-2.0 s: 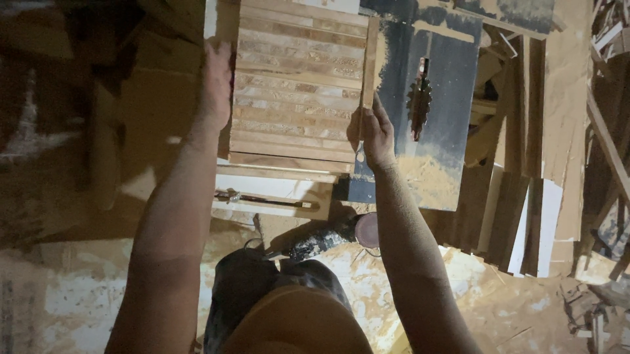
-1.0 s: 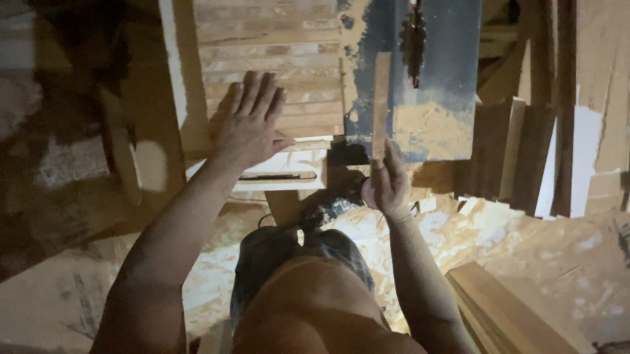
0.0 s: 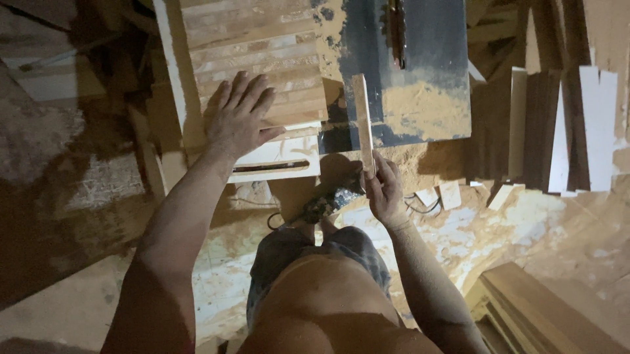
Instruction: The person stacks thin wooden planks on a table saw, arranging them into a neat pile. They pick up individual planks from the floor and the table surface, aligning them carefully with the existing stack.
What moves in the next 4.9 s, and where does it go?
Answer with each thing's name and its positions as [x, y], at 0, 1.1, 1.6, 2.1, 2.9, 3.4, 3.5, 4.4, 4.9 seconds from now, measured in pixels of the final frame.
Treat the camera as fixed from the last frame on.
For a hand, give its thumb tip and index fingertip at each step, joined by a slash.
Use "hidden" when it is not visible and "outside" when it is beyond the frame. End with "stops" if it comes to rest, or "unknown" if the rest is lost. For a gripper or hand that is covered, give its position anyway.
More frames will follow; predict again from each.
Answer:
single white-faced wooden strip: [363, 123] [370, 98] [368, 81] [367, 86] [369, 77] stops
bundle of white-faced planks: [281, 111] [281, 111] [281, 111] [261, 114] [270, 120] [351, 141] [362, 137] [435, 131] [443, 84]
left hand: [285, 126]/[276, 92] [279, 122]/[272, 91] [278, 124]/[272, 95] [278, 125]/[272, 95] [276, 134]/[265, 101] [362, 138]/[339, 132] [373, 135]/[349, 138] [372, 187]/[362, 173] [225, 13]/outside
right hand: [371, 172]/[376, 150] [374, 146]/[381, 125] [363, 126]/[376, 103] [367, 136]/[387, 112] [375, 144]/[395, 122] [345, 202]/[347, 154] [351, 204]/[353, 160] [422, 180]/[429, 159] [442, 149]/[436, 130]

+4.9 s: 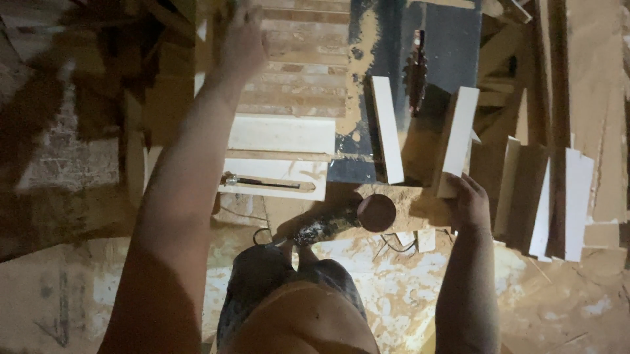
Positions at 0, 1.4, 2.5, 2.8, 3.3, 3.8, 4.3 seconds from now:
bundle of white-faced planks: [457, 141] [457, 120] stops
bundle of white-faced planks: [293, 14] [460, 83] [470, 95] stops
bundle of white-faced planks: hidden outside [447, 141] [507, 120] [534, 106] [482, 83] [480, 97]
left hand: [269, 35]/[262, 7] [288, 6]/outside [429, 146]/[427, 135] [484, 136]/[467, 127] [432, 210]/[423, 205] [434, 197]/[419, 188] [488, 238]/[469, 222]
right hand: [447, 199]/[444, 181] [475, 129]/[485, 117] [461, 181]/[468, 165] [485, 184]/[495, 157] [519, 154]/[523, 136] [476, 134]/[471, 133] [465, 252]/[459, 251]

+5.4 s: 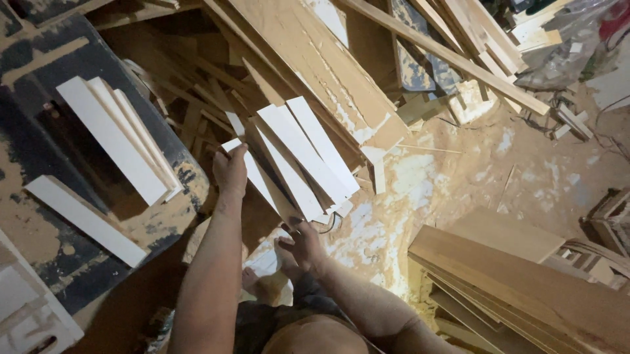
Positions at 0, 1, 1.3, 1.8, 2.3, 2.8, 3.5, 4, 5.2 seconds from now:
thick bundle of white-faced planks: [264, 185] [279, 232] [231, 302] outside outside outside outside outside outside
thin bundle of wooden planks: hidden hidden hidden hidden hidden hidden outside outside [109, 329]
left hand: [246, 145]/[240, 148] [265, 222]/[245, 210] [190, 315]/[137, 301] outside outside outside outside outside outside/[91, 342]
right hand: [281, 232]/[286, 218] [305, 265]/[302, 256] [291, 310]/[276, 264] outside outside outside outside outside outside/[176, 310]

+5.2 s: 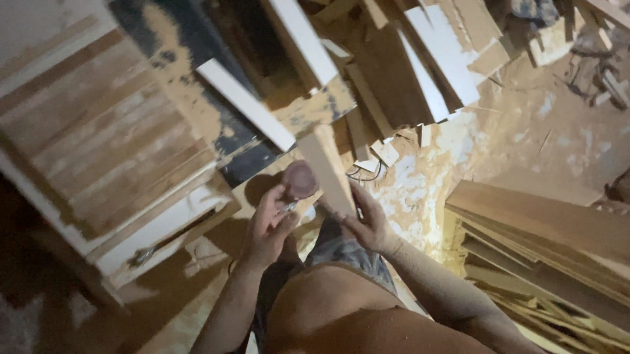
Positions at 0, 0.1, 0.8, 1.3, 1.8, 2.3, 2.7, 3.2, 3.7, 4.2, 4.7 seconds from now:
thin bundle of wooden planks: [329, 172] [352, 168] [355, 122] [360, 114] [365, 114] [357, 106] [358, 108] [361, 123] stops
bundle of white-faced planks: [421, 79] [421, 79] [421, 79] [421, 79] [421, 79] [421, 79] [421, 79] [414, 63] [393, 74] [381, 119] [318, 152]
left hand: [298, 217]/[288, 197] [307, 215]/[295, 191] [363, 140]/[349, 143] [380, 137]/[374, 140] [371, 131]/[363, 132] [380, 115]/[358, 119] [389, 127]/[363, 123] [404, 170]/[396, 169] [409, 161]/[399, 153] [401, 120]/[397, 100] [291, 140]/[321, 127]
right hand: [341, 215]/[348, 180] [357, 203]/[366, 173] [362, 150]/[368, 142] [373, 148]/[375, 149] [403, 142]/[406, 133] [401, 153]/[404, 149] [449, 90]/[476, 61] [421, 100]/[443, 86] [407, 107]/[432, 91] [405, 166]/[403, 143] [356, 131]/[352, 99]

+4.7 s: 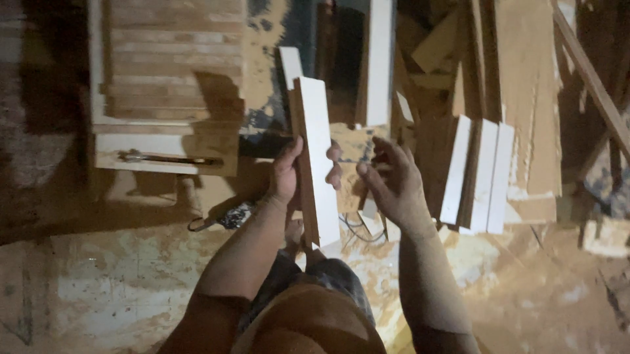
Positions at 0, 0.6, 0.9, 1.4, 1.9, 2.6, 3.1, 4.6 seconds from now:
bundle of white-faced planks: [315, 162] [299, 163] [319, 155] [388, 48] [380, 54] stops
left hand: [297, 135]/[329, 142] [282, 143]/[304, 132] [301, 138]/[324, 130] [318, 145]/[313, 133] [309, 176]/[301, 168] [382, 279]/[373, 272] [389, 276]/[377, 274] [541, 268]/[532, 268]
right hand: [359, 169]/[376, 142] [317, 229]/[332, 201] [333, 220]/[352, 204] [369, 102]/[390, 104] [354, 152]/[405, 120] outside outside [567, 338]/[556, 337]

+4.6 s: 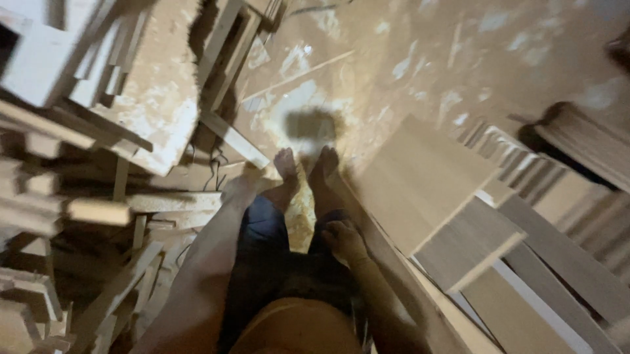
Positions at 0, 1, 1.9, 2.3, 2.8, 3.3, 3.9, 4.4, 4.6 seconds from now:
long thin wooden stick: [298, 77] [313, 75] [354, 105] [409, 101] [417, 157] [229, 344] outside outside outside
left hand: [250, 182]/[250, 187] [260, 104]/[257, 101] [335, 111]/[329, 113] [388, 100]/[384, 92] [385, 247]/[350, 237] outside outside outside outside
right hand: [324, 230]/[329, 225] [308, 187]/[310, 181] [344, 154]/[350, 144] [479, 109]/[490, 88] [615, 195]/outside outside outside outside outside

